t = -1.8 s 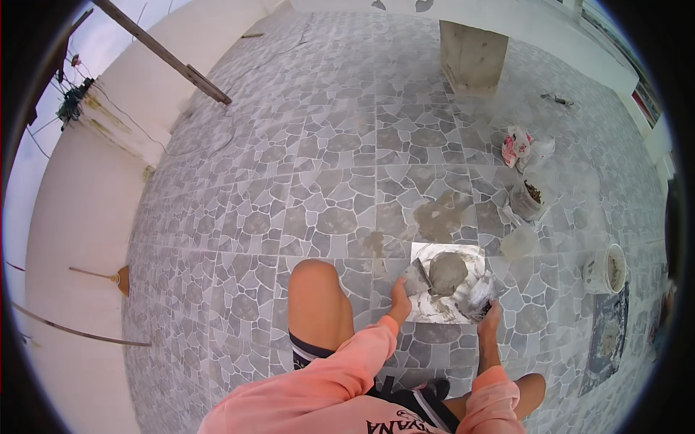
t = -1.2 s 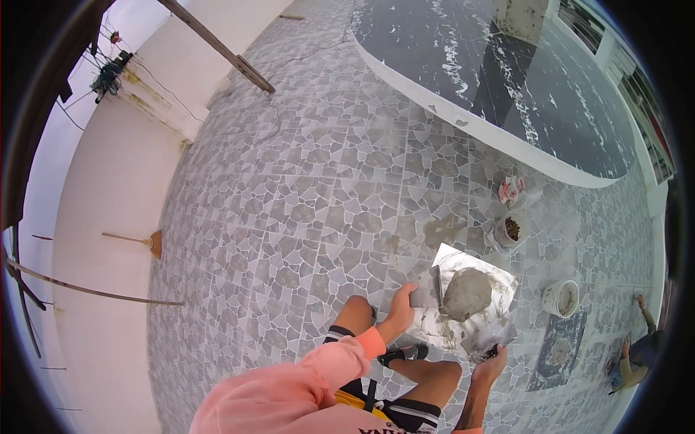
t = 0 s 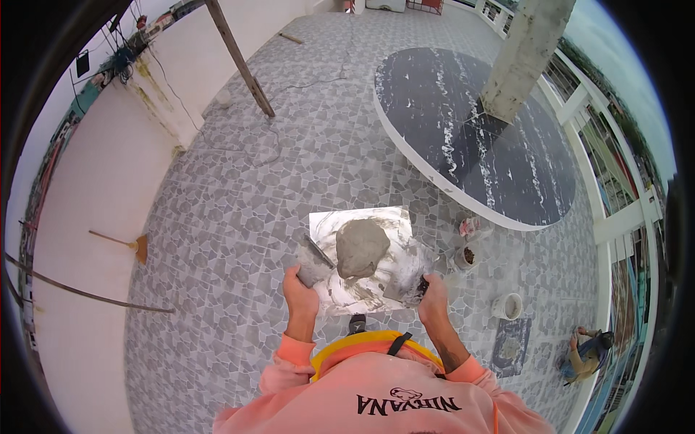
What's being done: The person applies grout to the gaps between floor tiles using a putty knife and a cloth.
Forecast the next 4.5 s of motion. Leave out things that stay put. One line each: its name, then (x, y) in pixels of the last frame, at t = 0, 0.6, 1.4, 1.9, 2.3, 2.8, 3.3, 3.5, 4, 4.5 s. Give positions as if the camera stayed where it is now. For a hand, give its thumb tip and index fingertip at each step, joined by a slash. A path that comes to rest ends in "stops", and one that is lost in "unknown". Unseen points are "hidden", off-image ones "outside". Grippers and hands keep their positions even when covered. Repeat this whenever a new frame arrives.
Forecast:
white square tile with mortar mound: (362, 260) (328, 208) (288, 92) (307, 43) (322, 22) (341, 13) (368, 9) (377, 9) (395, 11) (400, 31)
small scraper with pink back: (314, 261) (284, 226) (257, 114) (281, 55) (299, 32) (322, 19) (351, 12) (361, 11) (385, 11) (397, 30)
wide metal scraper with black grip: (408, 272) (374, 225) (322, 104) (328, 55) (338, 32) (350, 22) (374, 18) (380, 17) (390, 18) (390, 38)
left hand: (305, 268)/(308, 260) (273, 229)/(278, 222) (250, 112)/(253, 113) (275, 52)/(278, 55) (294, 30)/(296, 32) (318, 16)/(321, 19) (349, 8)/(351, 11) (358, 7)/(361, 10) (383, 8)/(385, 11) (397, 26)/(399, 30)
right hand: (427, 276)/(425, 278) (391, 224)/(387, 227) (330, 103)/(330, 105) (334, 54)/(334, 58) (344, 31)/(343, 34) (355, 22)/(353, 24) (377, 18)/(375, 20) (383, 18)/(381, 19) (391, 19)/(388, 19) (388, 38)/(387, 38)

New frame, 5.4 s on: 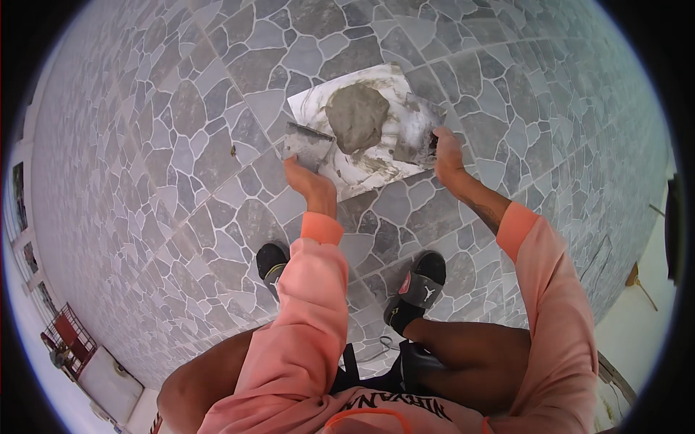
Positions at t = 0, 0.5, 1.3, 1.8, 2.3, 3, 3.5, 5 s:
white square tile with mortar mound: (359, 128) (360, 143) (367, 143) stops
small scraper with pink back: (307, 145) (298, 158) (308, 154) (302, 147) (312, 118) (297, 71) (301, 83) (317, 119)
wide metal scraper with black grip: (419, 131) (408, 148) (410, 155) (432, 148) (420, 158) (361, 171) (415, 150) (437, 133)
left hand: (291, 154)/(294, 145) (286, 162)/(290, 154) (291, 153)/(292, 149) (284, 148)/(288, 144) (286, 121)/(291, 113) (269, 75)/(284, 65) (280, 79)/(297, 69) (290, 116)/(302, 112)
right hand: (438, 130)/(430, 133) (429, 144)/(421, 146) (433, 148)/(427, 153) (449, 143)/(442, 147) (436, 148)/(432, 148) (372, 167)/(364, 160) (435, 156)/(423, 146) (446, 133)/(440, 127)

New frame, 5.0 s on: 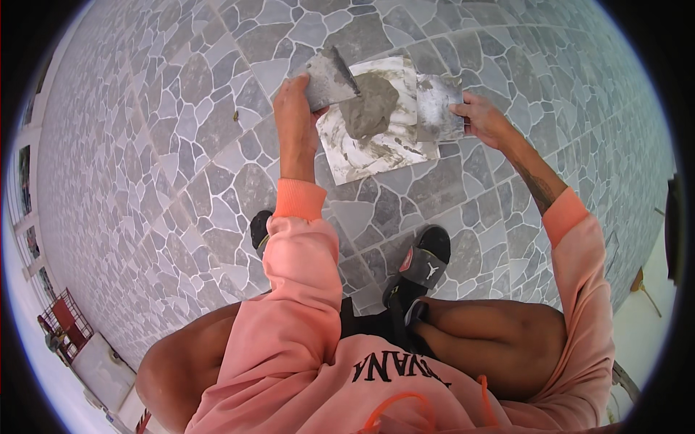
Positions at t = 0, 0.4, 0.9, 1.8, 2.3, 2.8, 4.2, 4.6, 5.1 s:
small scraper with pink back: (327, 79) (332, 78) (326, 82) (325, 79) (328, 78) (333, 78) (351, 67) (344, 66) (317, 76)
wide metal scraper with black grip: (440, 107) (434, 113) (394, 135) (391, 126) (382, 108) (400, 132) (432, 151) (398, 164) (383, 147)
left hand: (302, 74)/(312, 73) (303, 74)/(312, 75) (301, 78)/(310, 78) (298, 75)/(307, 74) (300, 74)/(309, 74) (306, 75)/(315, 75) (318, 63)/(329, 61) (311, 61)/(322, 60) (291, 79)/(300, 79)
right hand: (449, 107)/(442, 103) (449, 119)/(444, 112) (417, 159)/(400, 146) (409, 147)/(393, 133) (404, 124)/(394, 114) (416, 155)/(404, 141) (442, 156)/(438, 148) (410, 166)/(413, 168) (400, 151)/(403, 154)

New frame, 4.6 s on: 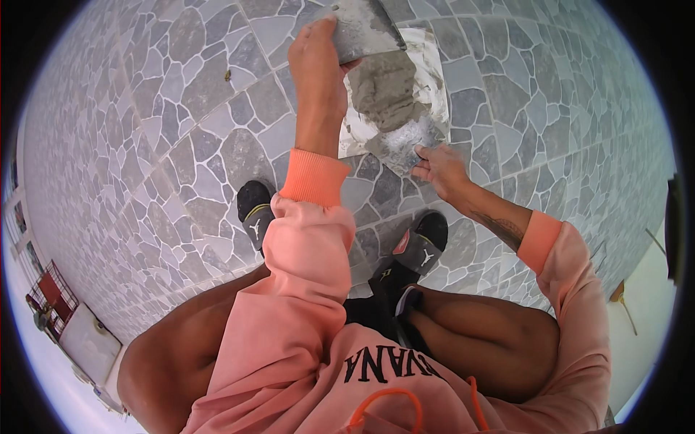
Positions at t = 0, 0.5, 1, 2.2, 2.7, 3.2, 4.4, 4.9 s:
small scraper with pink back: (366, 28) (333, 36) (311, 34) (402, 62) (405, 63) (478, 69) (455, 78) (459, 74)
wide metal scraper with black grip: (406, 142) (392, 122) (418, 86) (351, 63) (349, 55) (343, 43) (409, 53) (414, 51)
left hand: (328, 18)/(340, 18) (300, 36)/(311, 37) (289, 53)/(295, 49) (380, 86)/(391, 85) (355, 77)/(375, 70) (329, 55)/(310, 41) (380, 52)/(368, 41) (390, 46)/(380, 42)
right hand: (418, 146)/(421, 148) (410, 129)/(413, 132) (432, 96)/(432, 101) (439, 88)/(417, 86) (426, 92)/(421, 96) (510, 67)/(483, 58) (483, 71)/(456, 64) (487, 72)/(456, 61)

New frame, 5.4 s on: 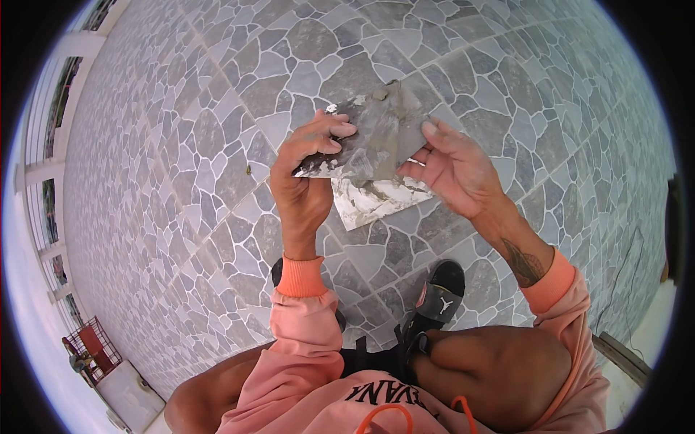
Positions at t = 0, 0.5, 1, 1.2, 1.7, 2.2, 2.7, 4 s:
small scraper with pink back: (410, 135) (411, 126) (407, 133) (403, 138) (399, 142) (416, 130) (395, 139) (402, 99)
wide metal scraper with black grip: (355, 136) (353, 130) (350, 126) (347, 125) (340, 122) (319, 116) (360, 140) (346, 141)
left hand: (339, 145)/(335, 147) (332, 143)/(333, 139) (322, 145)/(332, 133) (320, 146)/(331, 132) (316, 144)/(324, 125) (302, 122)/(293, 98) (344, 137)/(352, 124) (322, 139)/(327, 127)
right hand: (431, 123)/(403, 117) (432, 121)/(407, 111) (430, 128)/(405, 118) (431, 132)/(404, 123) (436, 138)/(407, 127) (441, 123)/(423, 115) (412, 132)/(393, 125) (424, 122)/(421, 93)

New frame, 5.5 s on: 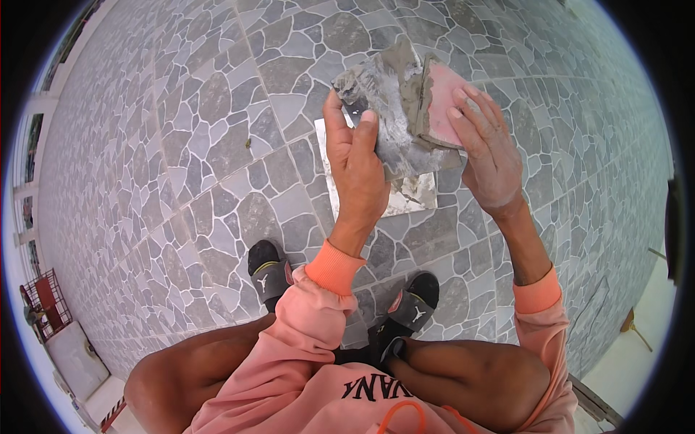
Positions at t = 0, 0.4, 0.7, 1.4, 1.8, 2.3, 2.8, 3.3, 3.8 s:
small scraper with pink back: (443, 104) (454, 99) (474, 101) (500, 144) (488, 189) (515, 220) (574, 252) (615, 257) (648, 268)
wide metal scraper with black grip: (389, 113) (395, 115) (408, 112) (453, 160) (444, 152) (466, 130) (545, 142) (646, 171) (652, 217)
left hand: (370, 114)/(350, 80) (377, 115)/(359, 83) (383, 111)/(368, 79) (443, 142)/(452, 124) (434, 135)/(440, 119) (452, 112)/(461, 99) (548, 121)/(550, 115) (657, 158)/(648, 145) (660, 201)/(657, 196)
right hand: (465, 138)/(453, 111) (479, 135)/(462, 104) (495, 135)/(485, 106) (517, 143)/(502, 119) (504, 176)/(490, 151) (530, 219)/(520, 191) (581, 269)/(578, 247) (618, 277)/(616, 256) (645, 290)/(646, 268)

